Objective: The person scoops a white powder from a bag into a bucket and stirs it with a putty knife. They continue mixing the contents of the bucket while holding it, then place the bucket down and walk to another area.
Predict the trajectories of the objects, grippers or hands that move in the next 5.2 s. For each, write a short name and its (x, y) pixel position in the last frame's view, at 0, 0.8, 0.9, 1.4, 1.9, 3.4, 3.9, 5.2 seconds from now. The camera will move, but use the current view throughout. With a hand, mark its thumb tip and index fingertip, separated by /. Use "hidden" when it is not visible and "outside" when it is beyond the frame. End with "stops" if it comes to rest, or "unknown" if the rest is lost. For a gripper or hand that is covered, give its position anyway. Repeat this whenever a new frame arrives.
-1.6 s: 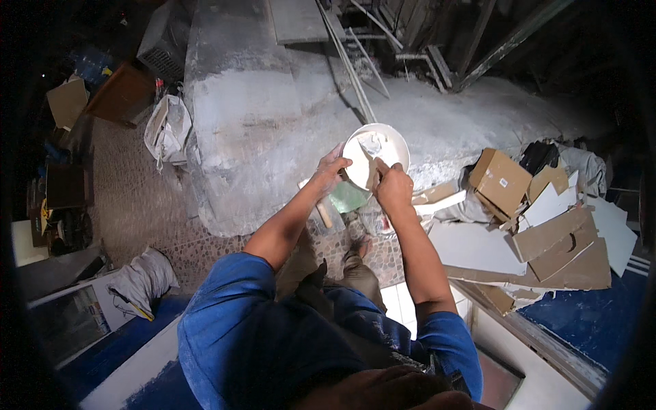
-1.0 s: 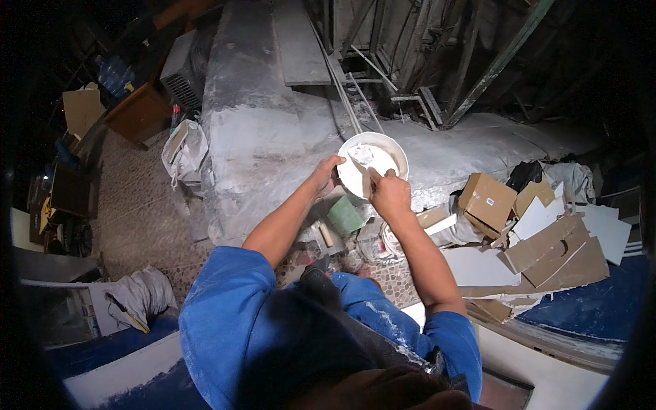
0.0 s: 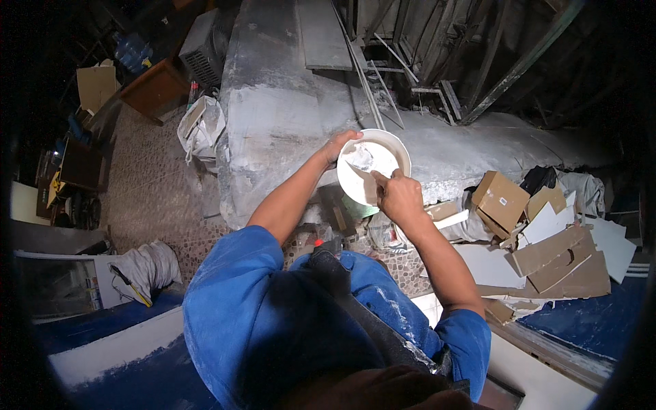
small white bucket with red label: (374, 167) (377, 165) (376, 161) (386, 143) (377, 137) (375, 155) (377, 154) (367, 162)
metal putty knife: (368, 168) (376, 169) (386, 160) (389, 169) (374, 158) (383, 151) (386, 149) (391, 160)
left hand: (358, 135)/(365, 144) (361, 134)/(365, 141) (359, 131)/(365, 139) (360, 130)/(359, 118) (358, 151)/(358, 132) (360, 171)/(355, 150) (362, 171)/(356, 146) (346, 137)/(358, 144)
right hand: (381, 189)/(374, 174) (387, 186)/(382, 172) (393, 181)/(389, 168) (391, 188)/(392, 175) (376, 174)/(380, 165) (385, 157)/(387, 162) (385, 160)/(386, 154) (394, 170)/(399, 157)

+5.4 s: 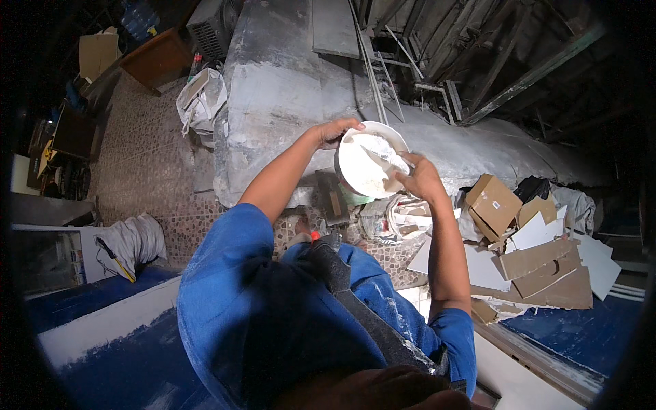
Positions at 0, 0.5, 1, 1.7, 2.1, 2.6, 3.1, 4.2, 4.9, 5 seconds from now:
small white bucket with red label: (372, 160) (396, 152) (380, 141) (375, 154) (370, 144) (372, 149) (369, 145) (371, 129) (376, 142) (375, 146)
metal putty knife: (394, 159) (397, 161) (386, 162) (373, 155) (366, 157) (374, 155) (368, 155) (377, 152) (377, 150) (374, 154)
left hand: (363, 127)/(370, 136) (374, 147)/(366, 130) (352, 128)/(361, 129) (348, 137)/(355, 138) (347, 135)/(347, 127) (349, 140)/(346, 131) (349, 140)/(344, 129) (349, 126)/(342, 111) (352, 129)/(359, 126) (350, 131)/(356, 129)
right hand: (396, 174)/(403, 154) (396, 173)/(408, 170) (394, 176)/(394, 168) (379, 170)/(381, 164) (368, 170)/(371, 166) (373, 163)/(373, 160) (370, 159)/(373, 159) (380, 163)/(384, 157) (379, 159)/(382, 152) (376, 164)/(378, 155)

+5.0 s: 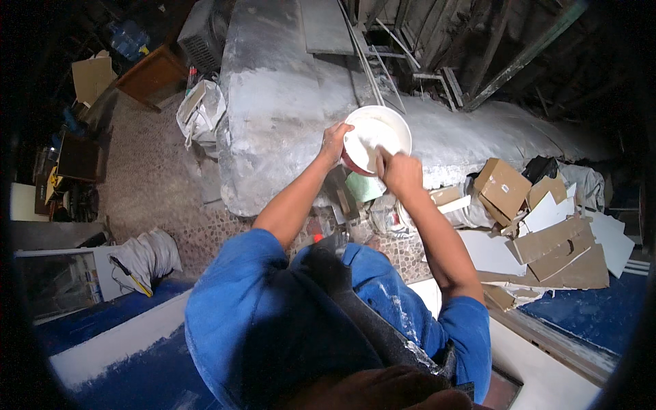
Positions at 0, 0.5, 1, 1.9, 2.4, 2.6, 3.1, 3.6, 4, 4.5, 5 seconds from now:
small white bucket with red label: (376, 140) (372, 148) (378, 161) (378, 151) (383, 146) (385, 149) (385, 139) (383, 140) (384, 142) (389, 145) (383, 131)
metal putty knife: (375, 149) (392, 142) (399, 165) (389, 150) (387, 152) (377, 150) (386, 137) (393, 142) stops
left hand: (349, 127)/(355, 125) (352, 124)/(360, 129) (371, 129)/(376, 130) (349, 133)/(355, 133) (357, 133)/(358, 126) (360, 139)/(361, 130) (365, 136)/(357, 122) (364, 137)/(354, 121) (366, 147)/(349, 124) (368, 157)/(367, 129) (372, 143)/(367, 117)
right hand: (379, 158)/(379, 149) (395, 153)/(400, 144) (398, 182)/(401, 167) (397, 165)/(392, 153) (389, 165)/(390, 156) (383, 161)/(384, 154) (390, 150)/(391, 143) (395, 149)/(397, 146) stops

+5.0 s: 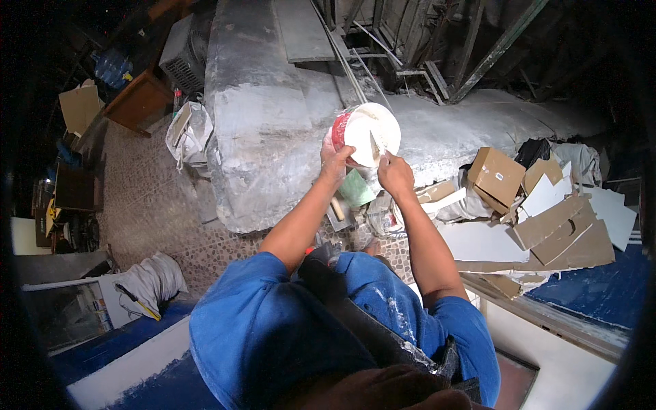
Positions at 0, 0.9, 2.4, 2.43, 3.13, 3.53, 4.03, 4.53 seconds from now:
small white bucket with red label: (366, 135) (395, 149) (432, 198) (433, 197) (441, 197) (442, 166) (448, 155) (441, 149)
metal putty knife: (380, 147) (406, 158) (460, 232) (461, 233) (463, 234) (461, 210) (441, 154) (448, 148)
left hand: (356, 149)/(349, 123) (380, 166)/(376, 137) (420, 214)/(434, 190) (420, 214)/(435, 192) (422, 212)/(442, 202) (431, 174)/(425, 153) (430, 172)/(427, 136) (418, 159)/(418, 134)
right hand: (383, 153)/(385, 149) (408, 165)/(410, 161) (458, 239)/(459, 238) (459, 240)/(460, 239) (463, 240)/(464, 240) (459, 227)/(462, 219) (445, 170)/(449, 160) (446, 161)/(450, 153)

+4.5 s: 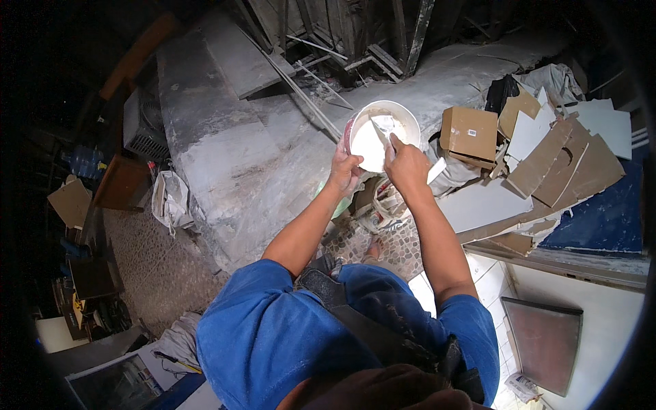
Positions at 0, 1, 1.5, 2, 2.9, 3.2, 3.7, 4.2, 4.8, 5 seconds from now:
small white bucket with red label: (382, 136) (368, 139) (360, 140) (357, 142) (370, 141) (378, 147) (379, 146) (383, 151) (412, 189) (411, 175)
metal putty knife: (388, 133) (365, 141) (352, 150) (359, 141) (394, 143) (402, 131) (395, 171) (403, 166) (436, 224) (440, 215)
left hand: (359, 157)/(354, 130) (352, 160)/(339, 128) (345, 163)/(333, 132) (347, 167)/(330, 136) (355, 160)/(350, 133) (355, 162)/(355, 133) (360, 161)/(354, 133) (376, 168)/(365, 140) (395, 209)/(411, 190) (398, 200)/(411, 179)
right hand: (389, 148)/(393, 137) (372, 148)/(372, 140) (360, 155)/(361, 147) (362, 149)/(366, 144) (403, 150)/(401, 142) (413, 137)/(412, 133) (408, 170)/(409, 171) (412, 175)/(412, 177) (436, 224)/(438, 224) (440, 223)/(440, 226)

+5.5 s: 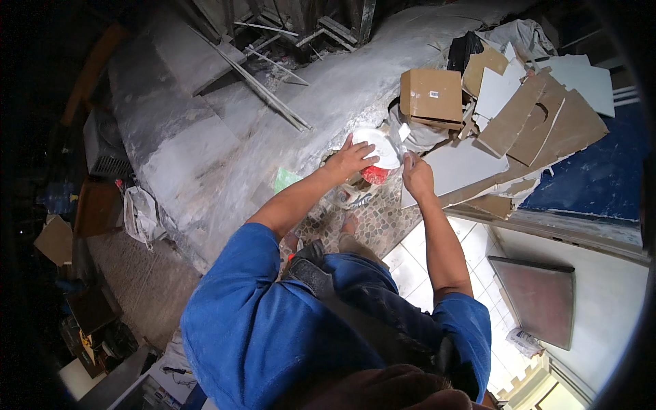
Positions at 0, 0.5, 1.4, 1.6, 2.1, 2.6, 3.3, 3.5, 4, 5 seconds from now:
small white bucket with red label: (372, 155) (372, 146) (353, 137) (340, 131) (349, 125) (343, 124) (329, 112) (323, 115) (331, 133) (324, 157)
metal putty knife: (402, 146) (410, 143) (364, 129) (368, 139) (353, 119) (363, 113) (364, 131) (341, 144) (318, 136) (318, 180)
left hand: (357, 166)/(376, 159) (355, 161)/(372, 148) (330, 157)/(327, 128) (324, 155)/(316, 125) (332, 151)/(323, 122) (321, 147)/(315, 116) (314, 146)/(302, 113) (306, 146)/(298, 114) (289, 126)/(312, 121) (297, 123)/(312, 129)
right hand: (410, 152)/(413, 148) (408, 161)/(412, 153) (372, 148)/(371, 133) (377, 152)/(378, 138) (360, 141)/(361, 124) (371, 132)/(371, 118) (365, 145)/(367, 139) (352, 157)/(354, 148) (333, 149)/(334, 137) (338, 176)/(330, 168)

